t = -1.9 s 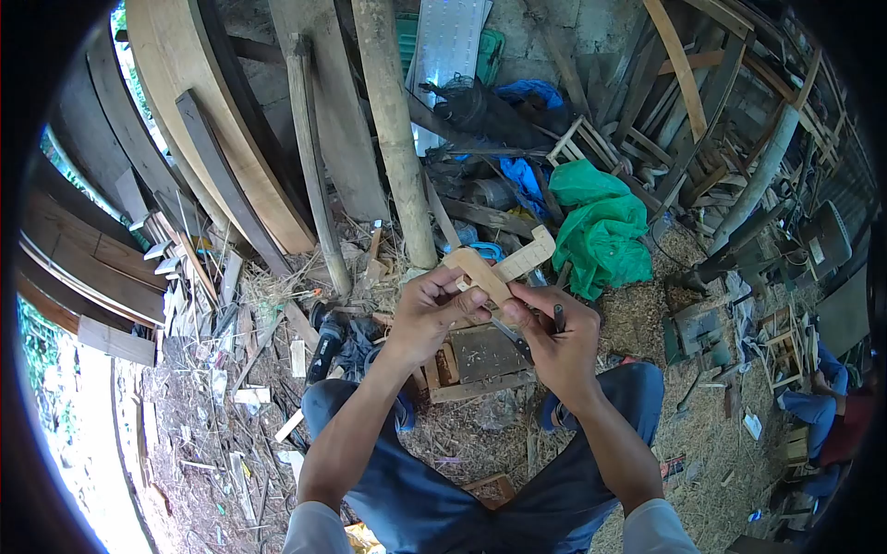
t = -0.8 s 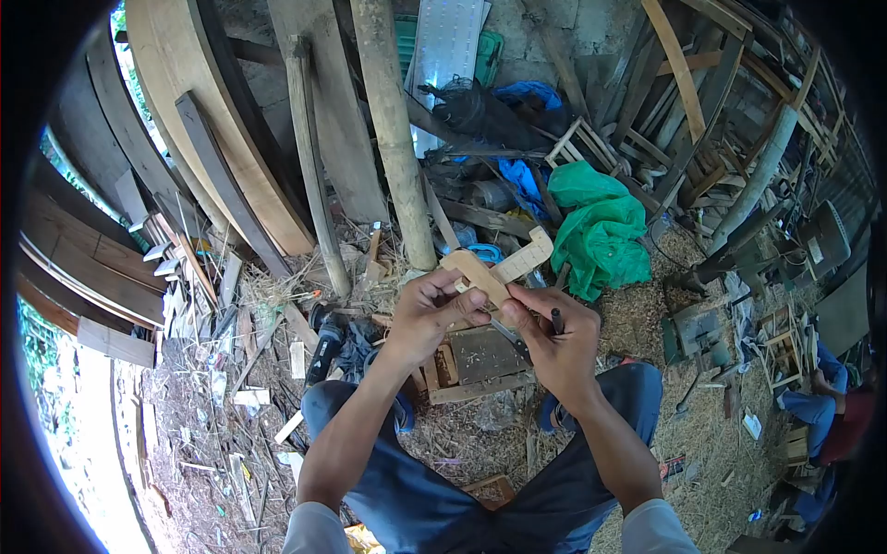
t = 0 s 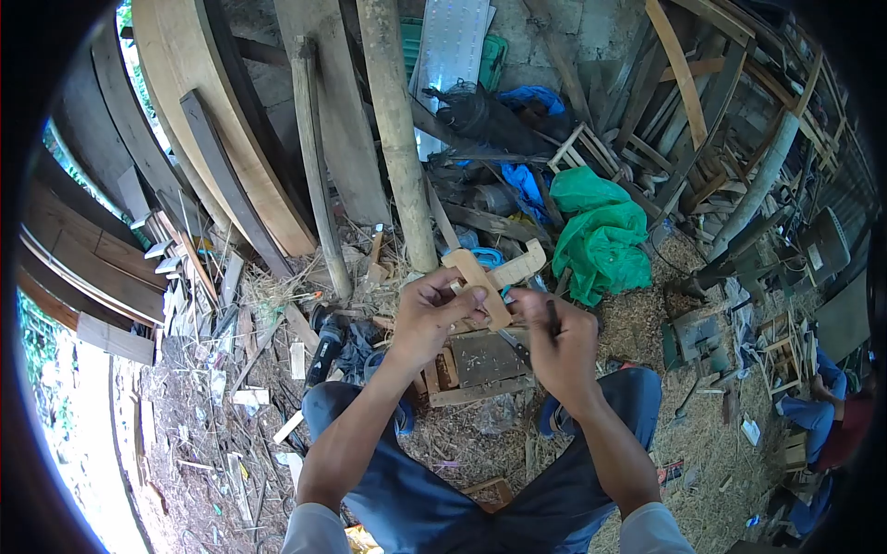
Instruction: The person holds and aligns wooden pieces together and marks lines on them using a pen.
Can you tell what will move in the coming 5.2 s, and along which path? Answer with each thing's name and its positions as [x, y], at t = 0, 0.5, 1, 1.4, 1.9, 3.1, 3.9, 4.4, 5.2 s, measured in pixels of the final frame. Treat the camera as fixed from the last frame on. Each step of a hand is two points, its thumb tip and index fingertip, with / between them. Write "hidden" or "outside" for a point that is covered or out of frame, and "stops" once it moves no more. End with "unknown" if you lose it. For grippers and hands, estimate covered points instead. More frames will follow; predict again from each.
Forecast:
black pen: [553, 319] [566, 329] [547, 334] [573, 342] [548, 335] [566, 325] [552, 305] [556, 309] [551, 319]
right hand: [522, 301]/[516, 296] [541, 308]/[536, 291] [520, 314]/[519, 298] [529, 324]/[534, 310] [521, 313]/[521, 298] [527, 310]/[527, 302] [513, 305]/[520, 291] [518, 307]/[526, 290] [515, 307]/[520, 283]

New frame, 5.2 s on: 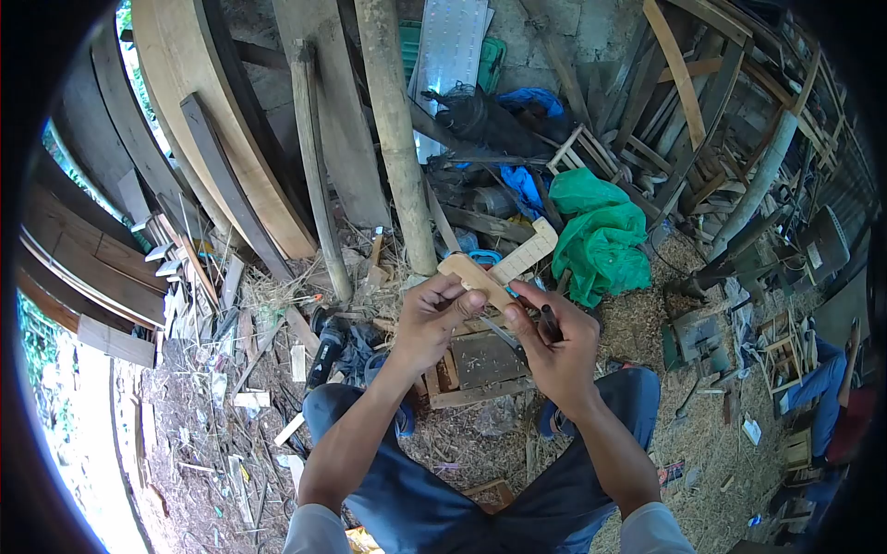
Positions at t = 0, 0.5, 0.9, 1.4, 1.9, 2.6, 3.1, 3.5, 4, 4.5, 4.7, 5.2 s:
pale wooden handle piece: [518, 259] [519, 260] [519, 261] [518, 262] [520, 263] [519, 263] [511, 264] [521, 274] [521, 276] [524, 277] [523, 276] [514, 262]
black pen: [549, 320] [548, 320] [548, 319] [545, 323] [543, 324] [546, 318] [571, 330] [596, 301] [597, 301] [599, 307] [598, 309] [587, 322]
right hand: [513, 308]/[518, 284] [512, 309]/[517, 285] [510, 310]/[517, 287] [509, 311]/[514, 289] [511, 320]/[513, 290] [521, 315]/[515, 296] [540, 303]/[537, 290] [559, 276]/[570, 253] [561, 277]/[570, 256] [561, 277]/[567, 262] [561, 278]/[567, 262] [554, 289]/[556, 274]

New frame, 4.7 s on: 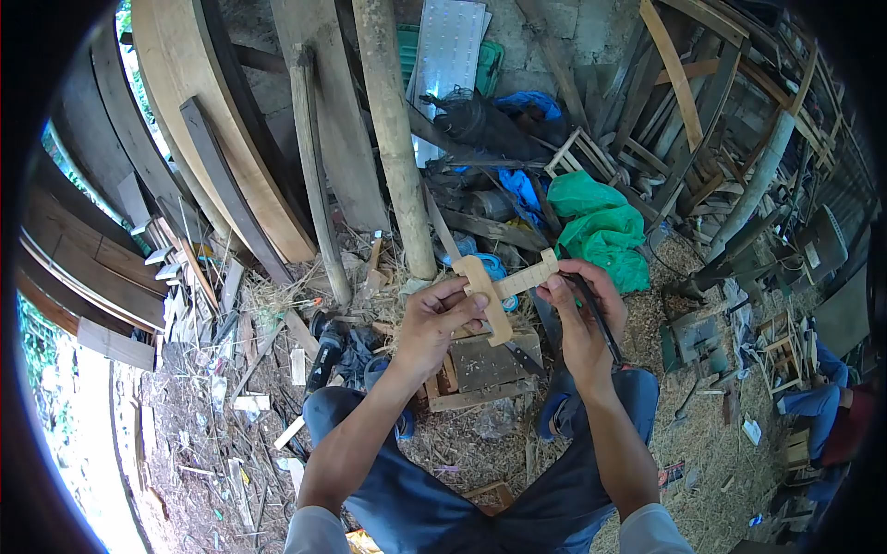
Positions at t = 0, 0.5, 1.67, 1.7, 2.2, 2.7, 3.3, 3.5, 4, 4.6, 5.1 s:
tan wooden handle piece: [486, 295] [478, 289] [467, 285] [467, 284] [476, 288] [486, 299] [479, 284] [485, 284] [526, 259] [479, 288] [476, 286]
pale wooden handle piece: [520, 280] [511, 265] [501, 259] [500, 260] [510, 266] [519, 280] [509, 260] [517, 261] [494, 266] [525, 266] [520, 261]
black pen: [595, 312] [584, 324] [566, 348] [566, 348] [546, 348] [548, 343] [532, 317] [545, 309] [603, 302] [568, 319] [564, 316]
left hand: [480, 299]/[482, 287] [472, 297]/[475, 277] [464, 291]/[464, 269] [463, 291]/[463, 268] [473, 297]/[474, 273] [481, 301]/[481, 280] [471, 292]/[474, 275] [470, 293]/[481, 277] [462, 281]/[477, 263] [468, 295]/[480, 272] [476, 298]/[483, 276]
right hand: [558, 281]/[564, 266] [550, 292]/[553, 277] [520, 323]/[527, 309] [521, 323]/[529, 308] [516, 317]/[520, 310] [518, 317]/[524, 310] [507, 307]/[514, 293] [505, 309]/[517, 295] [544, 288]/[551, 275] [503, 314]/[513, 291] [503, 317]/[513, 297]

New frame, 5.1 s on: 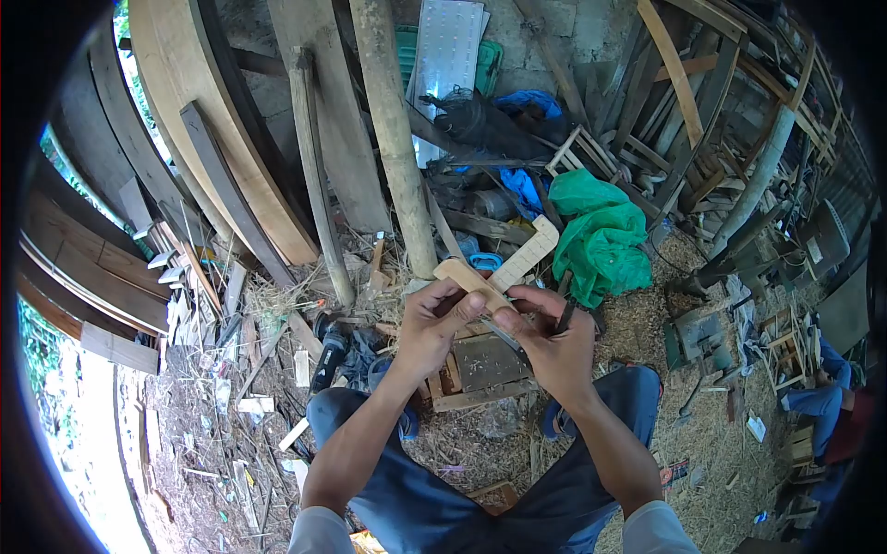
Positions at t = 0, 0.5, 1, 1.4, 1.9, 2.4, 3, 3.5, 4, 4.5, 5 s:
tan wooden handle piece: [477, 285] [480, 289] [484, 287] [488, 289] [486, 289] [484, 291] [486, 293] [463, 277] stops
pale wooden handle piece: [521, 260] [533, 287] [538, 284] [533, 287] [530, 287] [529, 289] [528, 288] [504, 260] [510, 260] [498, 252] [505, 257]
black pen: [565, 314] [605, 302] [611, 298] [602, 308] [601, 303] [600, 301] [600, 296] [595, 289] [557, 323] [546, 330] [535, 326]
left hand: [477, 297]/[484, 276] [478, 293]/[482, 261] [480, 294]/[483, 261] [485, 298]/[485, 266] [484, 298]/[485, 268] [483, 300]/[486, 275] [483, 299]/[487, 278] [461, 277]/[460, 261] [468, 282]/[464, 264] [458, 276]/[453, 258] [466, 281]/[459, 259]
right hand: [504, 316]/[514, 296] [556, 282]/[541, 283] [565, 279]/[544, 280] [554, 284]/[539, 280] [548, 282]/[535, 284] [549, 284]/[534, 288] [548, 283]/[533, 286] [589, 257]/[552, 261] [521, 301]/[514, 291] [513, 310]/[508, 306] [513, 307]/[504, 296]

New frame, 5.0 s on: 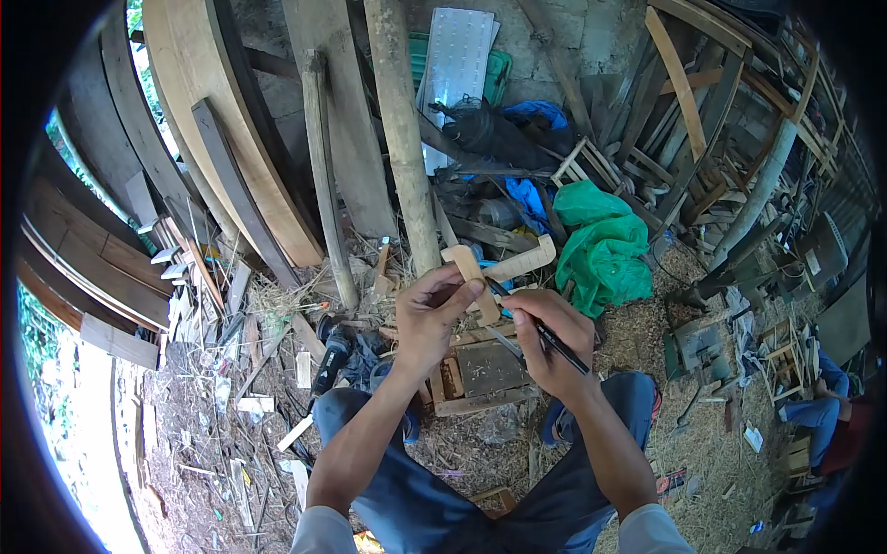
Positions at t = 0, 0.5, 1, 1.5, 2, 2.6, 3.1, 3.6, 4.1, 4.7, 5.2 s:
tan wooden handle piece: [475, 283] [485, 289] [479, 283] [487, 289] [489, 289] [493, 297] [490, 293] [485, 293] [489, 296] [487, 294] [477, 286]
pale wooden handle piece: [516, 265] [524, 280] [546, 273] [536, 278] [536, 280] [548, 282] [540, 283] [546, 279] [540, 284] [536, 284] [524, 270]
black pen: [543, 330] [579, 308] [600, 292] [591, 301] [592, 303] [612, 305] [600, 310] [610, 300] [600, 310] [598, 311] [583, 297]
left hand: [477, 286]/[471, 265] [485, 292]/[478, 272] [474, 288]/[474, 265] [484, 294]/[481, 269] [487, 293]/[484, 271] [486, 303]/[485, 277] [488, 300]/[485, 272] [479, 300]/[477, 274] [484, 301]/[482, 274] [484, 301]/[478, 276] [475, 288]/[466, 272]
right hand: [523, 312]/[515, 300] [553, 279]/[533, 285] [574, 271]/[551, 277] [563, 278]/[541, 282] [559, 278]/[543, 282] [579, 276]/[558, 281] [568, 284]/[549, 282] [577, 274]/[556, 275] [568, 282]/[550, 281] [562, 285]/[545, 284] [559, 275]/[531, 283]

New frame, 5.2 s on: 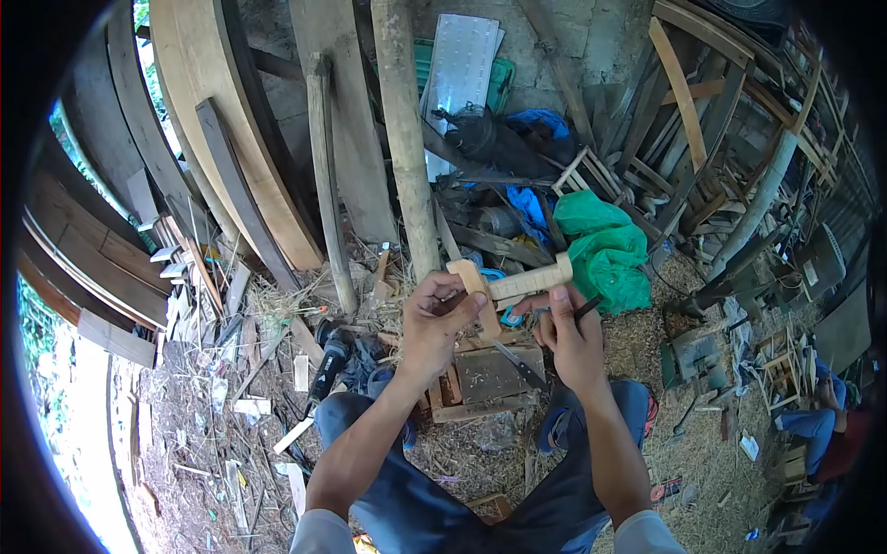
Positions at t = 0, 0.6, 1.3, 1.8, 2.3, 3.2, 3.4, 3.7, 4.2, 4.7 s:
tan wooden handle piece: [480, 296] [479, 292] [475, 292] [478, 292] [477, 292] [485, 300] [488, 300] [491, 304] [497, 313] [490, 308]
pale wooden handle piece: [527, 281] [524, 271] [521, 272] [523, 273] [520, 275] [553, 284] [548, 286] stops
black pen: [583, 309] [553, 342] [533, 343] [537, 344] [578, 316] [604, 298] [596, 303] [594, 304] [594, 303] [599, 299]
left hand: [478, 298]/[468, 282] [476, 293]/[467, 282] [475, 294]/[468, 281] [478, 295]/[469, 282] [475, 294]/[466, 283] [478, 300]/[478, 278] [485, 300]/[482, 280] [489, 306]/[489, 287] [494, 316]/[492, 296] [486, 302]/[489, 292]
right hand: [561, 287]/[533, 294] [525, 319]/[521, 302] [516, 322]/[508, 308] [519, 325]/[516, 308] [553, 290]/[540, 298] [565, 280]/[548, 290] [555, 284]/[540, 291] [552, 287]/[539, 292] [551, 288]/[543, 286] [568, 283]/[552, 297]

